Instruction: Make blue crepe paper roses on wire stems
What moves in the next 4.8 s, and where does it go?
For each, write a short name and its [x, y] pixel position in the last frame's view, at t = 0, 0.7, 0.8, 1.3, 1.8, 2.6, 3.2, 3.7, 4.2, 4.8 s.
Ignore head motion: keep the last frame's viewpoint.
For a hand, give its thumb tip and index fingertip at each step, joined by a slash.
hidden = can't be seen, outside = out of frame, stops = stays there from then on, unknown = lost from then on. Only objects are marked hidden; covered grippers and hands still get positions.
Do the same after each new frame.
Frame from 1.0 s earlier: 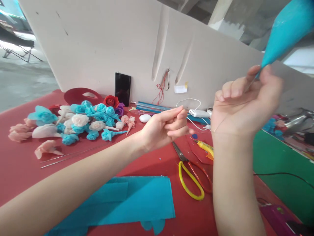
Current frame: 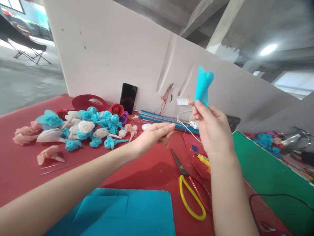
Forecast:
blue crepe paper bud on wire stem: [203, 88] [234, 84] [254, 85] [278, 83] [283, 80] [177, 100] [167, 99] [172, 100] [186, 99] [179, 98]
left hand: [177, 124]/[166, 138] [175, 141]/[167, 152] [171, 140]/[166, 147] [166, 132]/[166, 130] [168, 123]/[168, 118] [175, 121]/[181, 130] [169, 124]/[171, 140] [167, 131]/[167, 148] [158, 136]/[159, 138] [166, 125]/[167, 134]
right hand: [196, 101]/[195, 112] [216, 98]/[214, 102] [235, 96]/[231, 100] [251, 95]/[250, 108] [254, 93]/[250, 103] [171, 114]/[164, 118] [170, 112]/[168, 116] [175, 109]/[175, 110] [185, 106]/[189, 113] [180, 107]/[186, 117]

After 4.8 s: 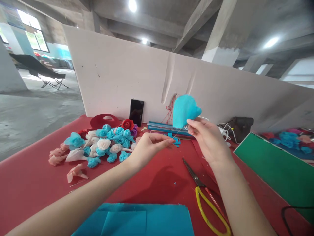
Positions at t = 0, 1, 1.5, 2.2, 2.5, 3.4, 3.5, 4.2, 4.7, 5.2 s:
blue crepe paper bud on wire stem: [184, 112] [182, 112] [183, 113] [184, 113] [184, 112] [236, 107] [234, 108] [188, 124] [188, 126] [213, 114]
left hand: [176, 138]/[177, 146] [173, 141]/[172, 143] [169, 137]/[169, 144] [165, 131]/[165, 140] [174, 139]/[168, 151] [168, 156]/[169, 152] [168, 154]/[168, 152] [178, 148]/[183, 150] [183, 156]/[183, 159] [176, 151]/[175, 155]
right hand: [187, 120]/[193, 129] [183, 121]/[188, 128] [185, 121]/[188, 125] [186, 121]/[192, 128] [188, 119]/[195, 127] [229, 116]/[227, 121] [225, 119]/[221, 127] [186, 134]/[184, 136] [190, 133]/[185, 133] [209, 123]/[207, 124]

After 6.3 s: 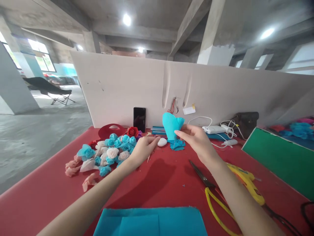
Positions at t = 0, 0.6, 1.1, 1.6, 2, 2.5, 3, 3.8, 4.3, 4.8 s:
blue crepe paper bud on wire stem: [172, 125] [170, 127] [167, 126] [160, 125] [160, 122] [158, 125] [158, 123] [154, 128] [160, 127] [158, 125]
left hand: [163, 141]/[164, 137] [168, 136]/[170, 140] [173, 140]/[174, 140] [166, 133]/[167, 141] [162, 129]/[160, 138] [167, 131]/[165, 139] [169, 133]/[168, 139] [171, 135]/[168, 137] [171, 136]/[175, 133] [167, 134]/[170, 135]
right hand: [175, 132]/[174, 133] [172, 133]/[171, 133] [171, 136]/[170, 135] [170, 137]/[175, 125] [165, 142]/[164, 141] [168, 137]/[166, 143] [168, 139]/[166, 146] [164, 142]/[157, 138] [168, 143]/[163, 147] [168, 141]/[166, 153]

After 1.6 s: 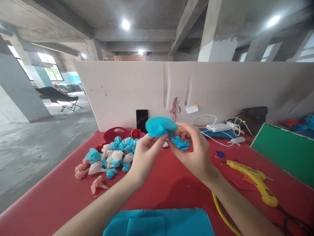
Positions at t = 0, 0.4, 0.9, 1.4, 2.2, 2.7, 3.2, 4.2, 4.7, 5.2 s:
blue crepe paper bud on wire stem: [161, 127] [160, 124] [158, 127] [158, 126] [154, 131] [161, 129] [158, 127] [177, 167] [180, 166] [178, 162]
left hand: [167, 135]/[168, 142] [163, 131]/[161, 140] [167, 133]/[166, 140] [169, 134]/[169, 141] [171, 137]/[169, 139] [172, 138]/[175, 134] [167, 136]/[170, 136] [174, 142]/[184, 147] [186, 170]/[192, 166] [185, 166]/[190, 164]
right hand: [171, 138]/[175, 126] [166, 144]/[166, 143] [169, 139]/[167, 145] [168, 141]/[167, 148] [165, 144]/[158, 140] [169, 144]/[164, 149] [168, 143]/[167, 154] [201, 166]/[213, 183] [199, 169]/[201, 186] [196, 165]/[201, 182]

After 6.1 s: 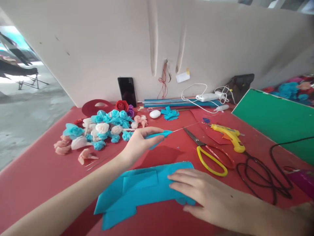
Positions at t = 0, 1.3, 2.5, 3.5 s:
blue crepe paper bud on wire stem: [159, 137] [149, 144] [155, 152] [157, 151]
left hand: [166, 135]/[165, 133] [155, 142]/[153, 139] [159, 151]/[159, 147] [160, 151]/[159, 147]
right hand: [184, 209]/[171, 191] [150, 187]/[146, 181] [163, 171]/[155, 173] [167, 149]/[166, 152]

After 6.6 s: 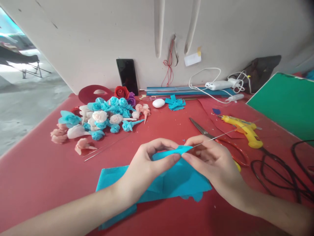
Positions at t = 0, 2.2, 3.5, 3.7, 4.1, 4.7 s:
blue crepe paper bud on wire stem: [174, 153] [164, 145] [178, 121] [180, 125] [183, 130] [182, 133]
yellow hot glue gun: [244, 129] [244, 129] [285, 126] [298, 125] [280, 129] [275, 129]
left hand: [182, 154]/[180, 151] [173, 142]/[170, 140] [190, 121]/[185, 120] [191, 124]/[187, 125] [195, 130]/[191, 131] [195, 134]/[192, 133]
right hand: [182, 153]/[185, 149] [233, 172]/[249, 195] unknown

